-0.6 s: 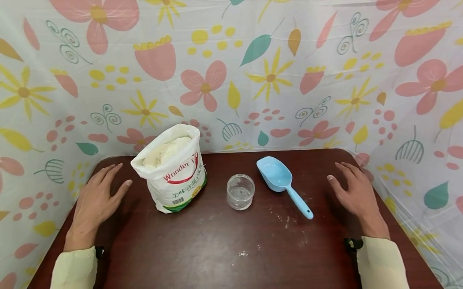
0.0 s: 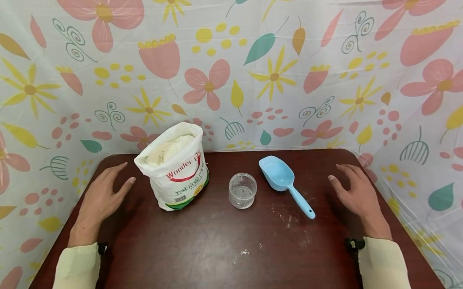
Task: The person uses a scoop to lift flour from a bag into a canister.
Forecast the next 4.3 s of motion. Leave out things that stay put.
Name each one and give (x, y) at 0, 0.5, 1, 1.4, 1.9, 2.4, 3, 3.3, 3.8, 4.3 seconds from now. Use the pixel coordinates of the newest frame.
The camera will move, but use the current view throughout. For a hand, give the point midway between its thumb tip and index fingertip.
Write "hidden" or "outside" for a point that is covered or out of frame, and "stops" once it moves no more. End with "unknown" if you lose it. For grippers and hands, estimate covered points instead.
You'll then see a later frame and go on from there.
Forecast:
left hand: (137, 171) (138, 172) (142, 175) (147, 179) (154, 186) (159, 186) (162, 183) (164, 180) (167, 178) (168, 177)
right hand: (342, 172) (343, 171) (341, 171) (336, 172) (326, 176) (312, 182) (303, 189) (300, 194) stops

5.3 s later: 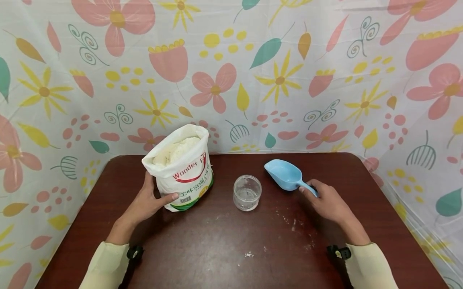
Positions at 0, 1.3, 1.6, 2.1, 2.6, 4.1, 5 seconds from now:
light blue plastic scoop: (287, 177) (281, 158) (277, 150) (259, 137) (241, 123) (206, 121) (209, 128)
right hand: (310, 190) (307, 172) (303, 165) (288, 147) (270, 129) (233, 109) (232, 109)

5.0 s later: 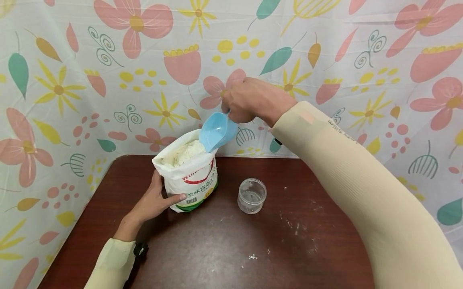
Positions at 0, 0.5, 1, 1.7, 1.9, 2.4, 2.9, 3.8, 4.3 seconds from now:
light blue plastic scoop: (218, 131) (216, 132) (215, 134) (206, 138) (202, 140) (197, 142) (196, 143) (198, 141) (202, 139)
right hand: (243, 113) (238, 116) (235, 117) (224, 123) (221, 124) (215, 129) (212, 130) (216, 130) (225, 128)

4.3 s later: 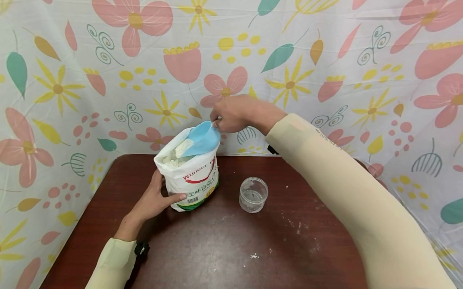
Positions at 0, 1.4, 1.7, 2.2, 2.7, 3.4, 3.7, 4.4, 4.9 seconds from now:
light blue plastic scoop: (203, 138) (213, 133) (217, 132) (231, 134) (251, 140) (274, 161) (276, 167) (277, 175) (276, 178)
right hand: (226, 126) (243, 126) (244, 125) (262, 130) (280, 134) (301, 156) (304, 165) (304, 171) (305, 173)

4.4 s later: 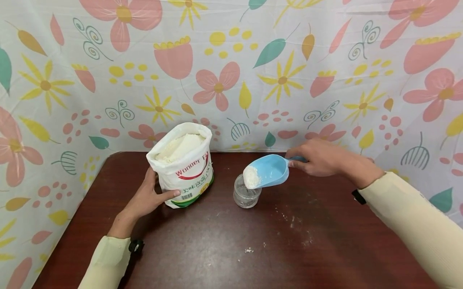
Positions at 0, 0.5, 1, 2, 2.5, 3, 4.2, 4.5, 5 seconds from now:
light blue plastic scoop: (270, 170) (269, 174) (267, 174) (260, 173) (256, 173) (252, 175) (251, 178) (253, 178) (262, 174)
right hand: (297, 166) (297, 168) (293, 167) (280, 162) (277, 160) (273, 160) (274, 164) (278, 164) (287, 164)

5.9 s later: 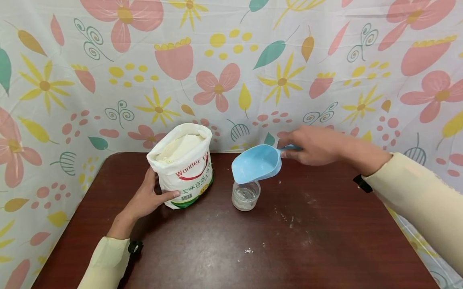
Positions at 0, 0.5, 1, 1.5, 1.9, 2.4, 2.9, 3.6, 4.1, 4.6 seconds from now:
light blue plastic scoop: (260, 162) (251, 151) (241, 143) (235, 135) (224, 131) (215, 129) (214, 132) (209, 135) (206, 138) (203, 139)
right hand: (292, 157) (282, 146) (270, 136) (267, 128) (251, 121) (237, 115) (233, 111) (219, 118) (210, 116) (218, 123)

